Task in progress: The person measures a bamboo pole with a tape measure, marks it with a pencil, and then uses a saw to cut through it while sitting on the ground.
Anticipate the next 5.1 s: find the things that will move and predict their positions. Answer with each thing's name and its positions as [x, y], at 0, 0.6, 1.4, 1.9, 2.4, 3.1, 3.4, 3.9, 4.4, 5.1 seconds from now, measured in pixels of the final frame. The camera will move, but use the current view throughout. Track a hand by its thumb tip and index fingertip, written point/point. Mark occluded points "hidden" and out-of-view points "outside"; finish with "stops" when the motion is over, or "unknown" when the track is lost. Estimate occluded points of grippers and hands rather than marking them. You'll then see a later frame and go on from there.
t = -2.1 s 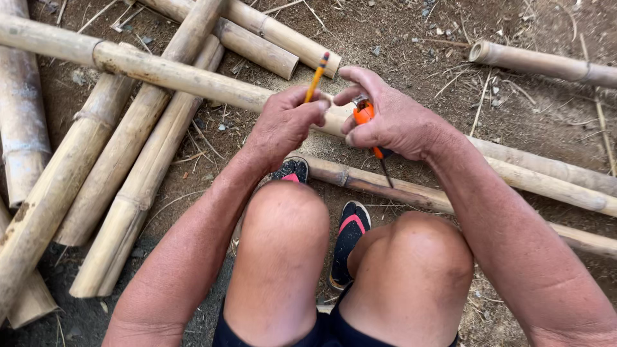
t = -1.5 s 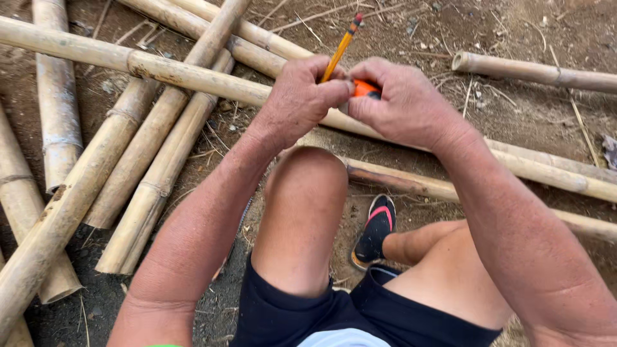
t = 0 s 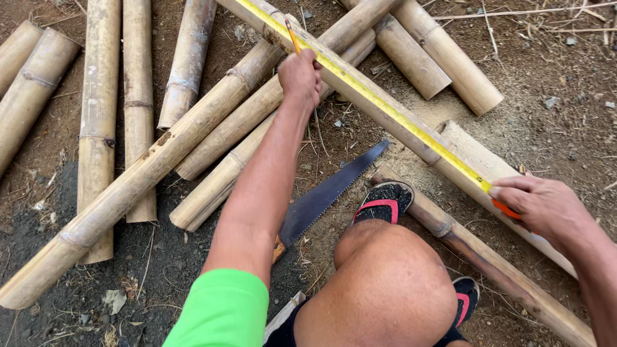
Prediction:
yellow pencil: [293, 38] [285, 38] [461, 89] [465, 142] [463, 155] [457, 155] [459, 155] [459, 154] [459, 154] [361, 125]
orange tape measure: [507, 206] [506, 206] [533, 238] [521, 231] [512, 227] [510, 227] [509, 228] [510, 227] [510, 226] [541, 193]
left hand: [311, 57]/[315, 60] [303, 53]/[306, 56] [477, 81]/[468, 110] [488, 156]/[478, 155] [480, 169]/[475, 170] [472, 171]/[466, 172] [476, 169]/[472, 171] [477, 169]/[471, 170] [477, 166]/[471, 168] [382, 133]/[384, 139]
right hand: [494, 192]/[491, 191] [497, 193]/[495, 193] [525, 228]/[521, 226] [518, 222]/[521, 223] [513, 221]/[520, 220] [511, 222]/[516, 220] [509, 223]/[516, 221] [511, 221]/[516, 219] [512, 221]/[516, 219] [533, 187]/[542, 190]

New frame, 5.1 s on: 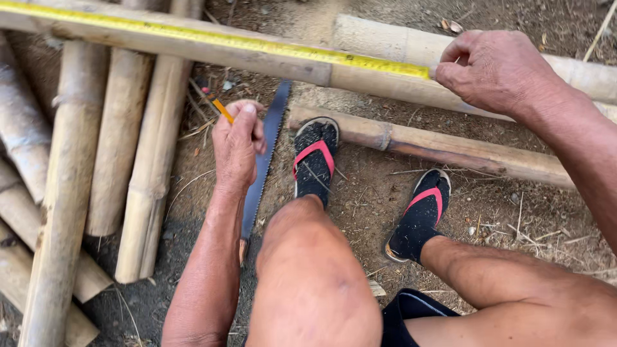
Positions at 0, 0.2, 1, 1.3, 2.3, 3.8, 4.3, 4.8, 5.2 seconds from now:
yellow pencil: [223, 110] [200, 149] [184, 169] [226, 174] [208, 172] hidden [202, 195] stops
orange tape measure: [447, 73] [386, 82] [268, 166] [258, 155] [211, 181] stops
hand saw with wooden handle: [258, 178] [258, 178] [258, 178] [258, 178] [258, 178] [258, 178] [258, 178] [261, 194] [179, 272]
long bamboo pole: [376, 77] [376, 77] [376, 77] [376, 77] [376, 77] [321, 79] [322, 67] [313, 63] [324, 72]
left hand: [249, 105]/[259, 108] [233, 150]/[234, 146] [206, 173]/[210, 161] [255, 187]/[233, 156] [229, 197]/[205, 178] [195, 114]/[179, 102] [226, 267]/[207, 261] [232, 283]/[225, 273] outside
right hand: [436, 73]/[450, 67] [373, 83]/[389, 66] [246, 151]/[274, 121] [254, 111]/[251, 122] [304, 136]/[307, 130] [427, 124]/[435, 85] [428, 121]/[444, 66] [418, 115]/[436, 58] [427, 117]/[441, 60]

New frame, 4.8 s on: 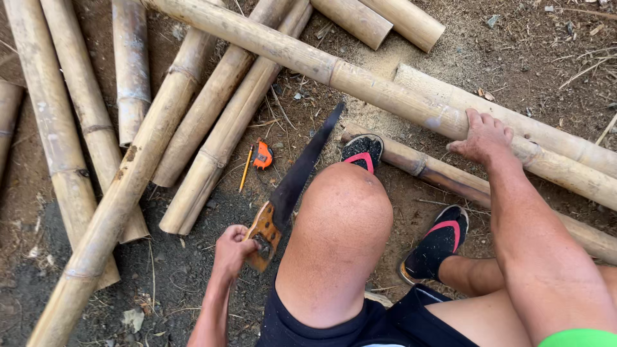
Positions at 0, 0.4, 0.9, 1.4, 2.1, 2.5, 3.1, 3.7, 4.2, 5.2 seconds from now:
hand saw with wooden handle: [289, 191] [222, 228] [341, 103] [359, 116] [350, 123] [358, 128] [357, 132] [364, 98] [347, 99] [337, 109]
long bamboo pole: [374, 89] [382, 96] [375, 94] [376, 87] [375, 78] [377, 82] [376, 82] [368, 82] [349, 94] [346, 101]
left hand: [256, 245]/[251, 236] [169, 302]/[146, 260] [319, 166]/[309, 135] [344, 170]/[332, 145] [338, 183]/[322, 155] [344, 186]/[332, 157] [339, 198]/[330, 166] [351, 151]/[343, 118] [330, 155]/[322, 125] [316, 167]/[307, 137]
right hand: [447, 150]/[470, 110] [454, 154]/[473, 112] [446, 148]/[467, 114] [397, 95]/[413, 91] [381, 87]/[393, 102] [381, 87]/[395, 100] [378, 89]/[391, 109] [443, 146]/[455, 110] [510, 180]/[519, 167] [374, 141]/[379, 108]

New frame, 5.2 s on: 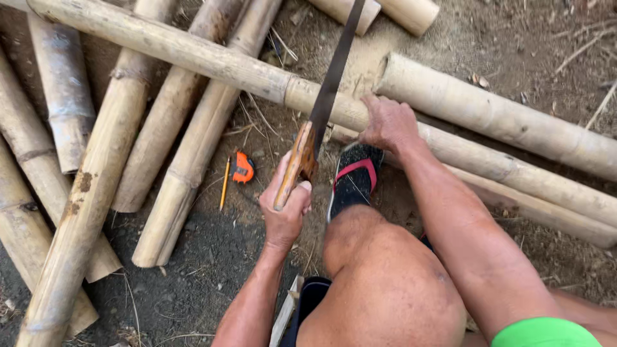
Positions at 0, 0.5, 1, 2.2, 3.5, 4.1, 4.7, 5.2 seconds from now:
hand saw with wooden handle: [321, 111] [325, 134] [329, 158] [356, 88] [336, 152] [350, 109] [370, 70] [365, 70]
long bamboo pole: [333, 105] [342, 103] [348, 102] [351, 91] [362, 79] [357, 83] [365, 80] [358, 82]
left hand: [305, 190]/[290, 154] [308, 221]/[290, 185] [315, 238]/[299, 204] [341, 165]/[330, 129] [318, 236]/[306, 200] [332, 191]/[323, 157] [349, 147]/[341, 110] [345, 141]/[338, 104]
right hand: [363, 139]/[366, 100] [350, 101]/[368, 95] [351, 97]/[366, 105] [353, 89]/[370, 100] [409, 126]/[417, 105] [406, 126]/[411, 109] [409, 123]/[415, 101] [406, 125]/[408, 100]

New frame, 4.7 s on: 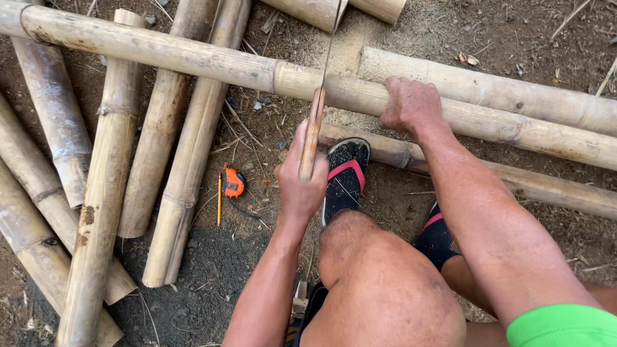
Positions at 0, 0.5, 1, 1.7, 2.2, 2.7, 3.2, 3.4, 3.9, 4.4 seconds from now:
hand saw with wooden handle: [324, 77] [320, 77] [297, 177] [305, 164] [298, 171] [314, 94] [305, 59] [302, 129] [316, 66] [250, 110]
left hand: [316, 155]/[301, 120] [312, 150]/[299, 114] [284, 270]/[272, 235] [298, 257]/[283, 222] [289, 279]/[271, 242] [317, 173]/[313, 158] [312, 144]/[295, 107] [296, 222]/[284, 192] [312, 146]/[299, 110] [261, 191]/[239, 159]
right hand: [386, 120]/[389, 97] [384, 122]/[384, 96] [380, 122]/[381, 97] [388, 117]/[382, 92] [381, 124]/[387, 90] [381, 123]/[387, 92] [376, 117]/[376, 85] [384, 115]/[384, 95] [384, 117]/[384, 86] [342, 113]/[353, 65]

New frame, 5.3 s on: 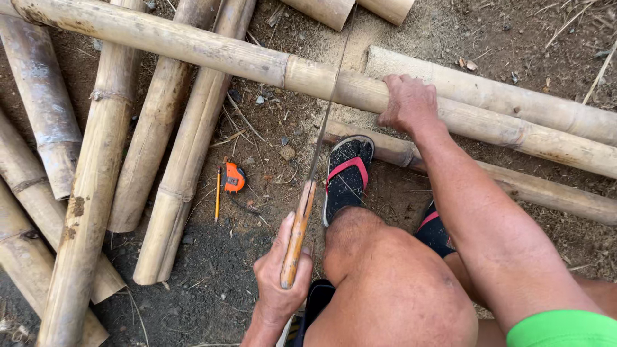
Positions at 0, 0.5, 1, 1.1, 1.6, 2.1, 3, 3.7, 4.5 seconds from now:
hand saw with wooden handle: [316, 159] [338, 95] [311, 175] [307, 188] [318, 153] [334, 92] [330, 102] [325, 117] [308, 163]
long bamboo pole: [335, 85] [333, 88] [323, 104] [324, 103] [325, 101] [323, 106] [318, 103] stops
left hand: [303, 251]/[287, 214] [322, 171]/[313, 136] [295, 273]/[281, 238] [289, 294]/[277, 254] [304, 249]/[292, 208] [324, 162]/[310, 125] [320, 178]/[311, 142] [314, 198]/[300, 160] [293, 258]/[278, 219]
right hand: [378, 125]/[386, 87] [393, 116]/[390, 101] [384, 129]/[378, 107] [384, 128]/[378, 104] [387, 129]/[381, 107] [380, 138]/[375, 107] [380, 132]/[373, 103] [386, 127]/[379, 107] [385, 127]/[378, 102]

